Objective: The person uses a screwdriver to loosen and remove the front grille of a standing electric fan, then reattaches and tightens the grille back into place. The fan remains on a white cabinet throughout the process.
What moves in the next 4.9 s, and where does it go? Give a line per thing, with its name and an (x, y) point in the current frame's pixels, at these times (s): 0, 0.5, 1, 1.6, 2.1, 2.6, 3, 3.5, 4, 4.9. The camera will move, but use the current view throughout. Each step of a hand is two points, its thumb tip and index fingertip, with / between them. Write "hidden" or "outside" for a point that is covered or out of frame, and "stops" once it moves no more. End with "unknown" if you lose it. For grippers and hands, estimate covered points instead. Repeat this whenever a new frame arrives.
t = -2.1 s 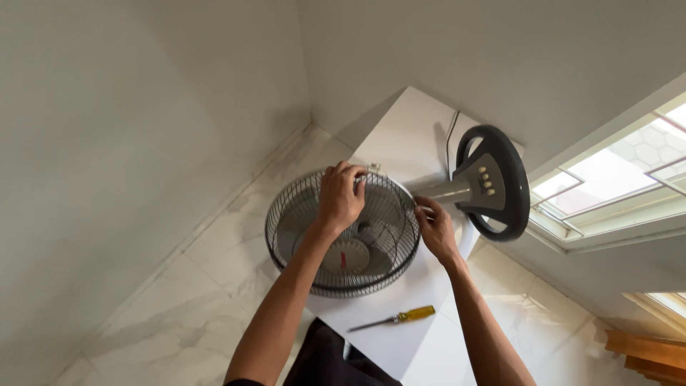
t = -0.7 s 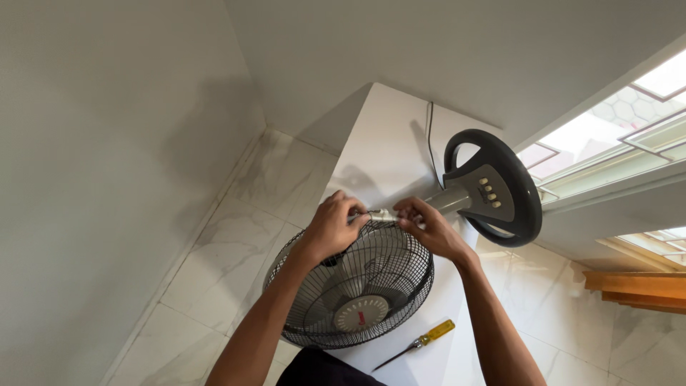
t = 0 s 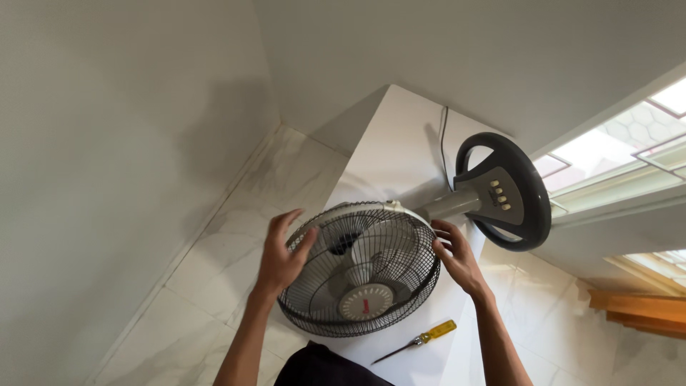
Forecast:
grey electric fan: (384, 247) (376, 225) (382, 223) (382, 211) (384, 212) (398, 237) (397, 239) (383, 203) (398, 172) (415, 180)
left hand: (314, 232)/(300, 212) (306, 286)/(278, 260) (327, 298)/(293, 268) (329, 273)/(285, 242) (334, 270)/(281, 233) (346, 317)/(313, 280) (348, 319)/(321, 281) (313, 278)/(275, 230) (305, 233)/(260, 156) (316, 259)/(283, 184)
right hand: (432, 242)/(434, 222) (414, 249)/(432, 203) (426, 254)/(441, 206) (427, 252)/(453, 214) (425, 250)/(449, 222) (448, 254)/(465, 218) (434, 255)/(452, 210) (451, 218)/(460, 180) (480, 208)/(467, 182) (499, 223)/(475, 195)

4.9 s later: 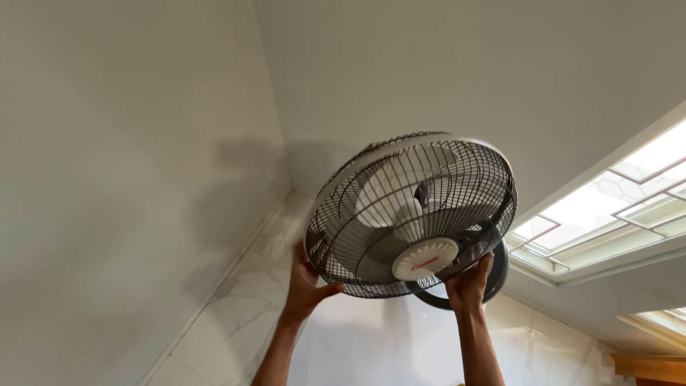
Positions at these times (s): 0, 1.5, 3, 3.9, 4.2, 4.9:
grey electric fan: (416, 220) (413, 234) (432, 218) (410, 236) (409, 236) (402, 232)
left hand: (343, 284)/(311, 229) (356, 281)/(328, 212) (381, 277)/(339, 222) (369, 295)/(328, 250) (369, 297)/(329, 251) (364, 290)/(315, 245)
right hand: (492, 254)/(468, 235) (460, 293)/(431, 277) (485, 284)/(485, 258) (463, 290)/(470, 263) (461, 291)/(471, 264) (454, 295)/(462, 264)

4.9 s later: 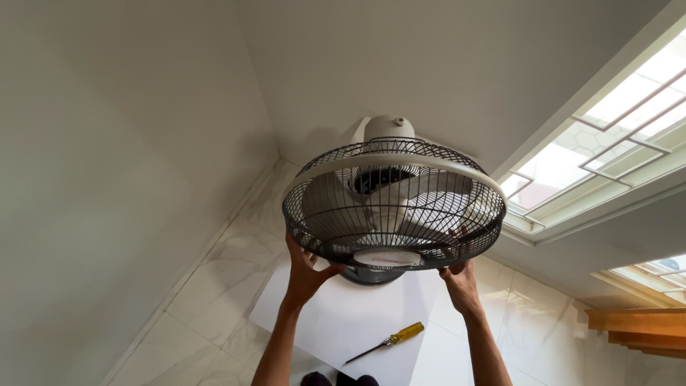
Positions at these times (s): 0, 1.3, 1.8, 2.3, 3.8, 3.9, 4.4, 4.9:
grey electric fan: (389, 206) (420, 133) (420, 133) (420, 133) (433, 177) (426, 178) (414, 181) (412, 181)
yellow-handled screwdriver: (389, 342) (389, 342) (408, 256) (409, 266) (368, 281) stops
left hand: (343, 270)/(293, 220) (387, 298)/(380, 275) (380, 300)/(377, 290) (368, 288)/(370, 288) (366, 225)/(322, 176) (362, 227)/(318, 175) (340, 222)/(312, 182) (341, 224)/(310, 180)
right hand: (444, 273)/(457, 238) (429, 290)/(440, 269) (435, 283)/(432, 265) (433, 288)/(433, 278) (510, 240)/(524, 215) (496, 235)/(516, 205) (491, 226)/(509, 194) (487, 234)/(508, 194)

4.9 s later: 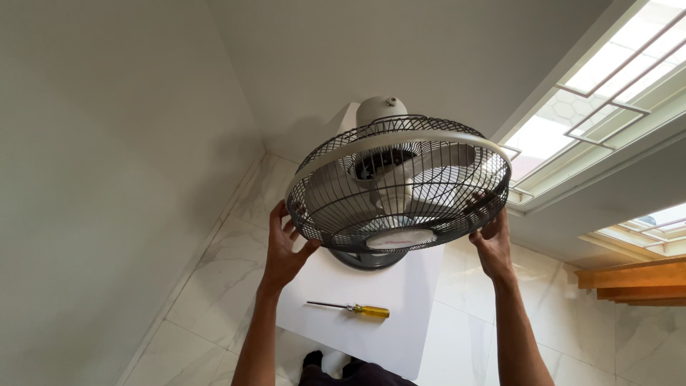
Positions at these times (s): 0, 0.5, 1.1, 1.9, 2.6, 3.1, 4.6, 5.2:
grey electric fan: (392, 188) (393, 186) (436, 188) (435, 188) (416, 189) (409, 198) (368, 222) (366, 240)
left hand: (323, 242)/(287, 199) (341, 249)/(283, 191) (374, 247)/(335, 171) (374, 248)/(337, 174) (350, 245)/(312, 195) (345, 256)/(304, 205) (364, 260)/(344, 178) (330, 284)/(297, 204)
right hand: (471, 235)/(488, 191) (457, 241)/(503, 220) (408, 246)/(482, 235) (413, 245)/(485, 233) (475, 240)/(521, 209) (475, 247)/(513, 210) (415, 259)/(430, 182) (433, 288)/(458, 211)

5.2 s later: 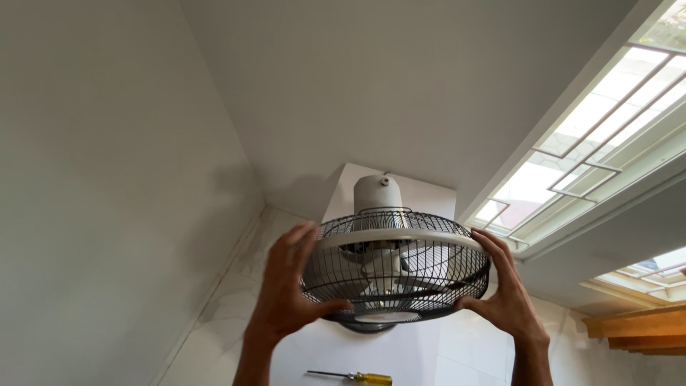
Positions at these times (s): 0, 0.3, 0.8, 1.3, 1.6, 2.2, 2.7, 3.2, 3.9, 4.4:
grey electric fan: (384, 263) (381, 258) (377, 241) (394, 233) (412, 238) (446, 237) (436, 115) stops
left hand: (350, 309)/(317, 230) (327, 311)/(284, 244) (331, 299)/(286, 247) (353, 292)/(316, 248) (368, 299)/(341, 256) (403, 299)/(398, 278) (382, 287)/(351, 252) (386, 273)/(356, 236) (392, 247)/(372, 205) (389, 247)/(371, 205)
right hand: (454, 312)/(476, 234) (459, 309)/(488, 246) (446, 298)/(460, 256) (437, 288)/(437, 269) (451, 304)/(444, 276) (457, 300)/(450, 273) (439, 284)/(438, 260) (402, 281)/(432, 235) unknown

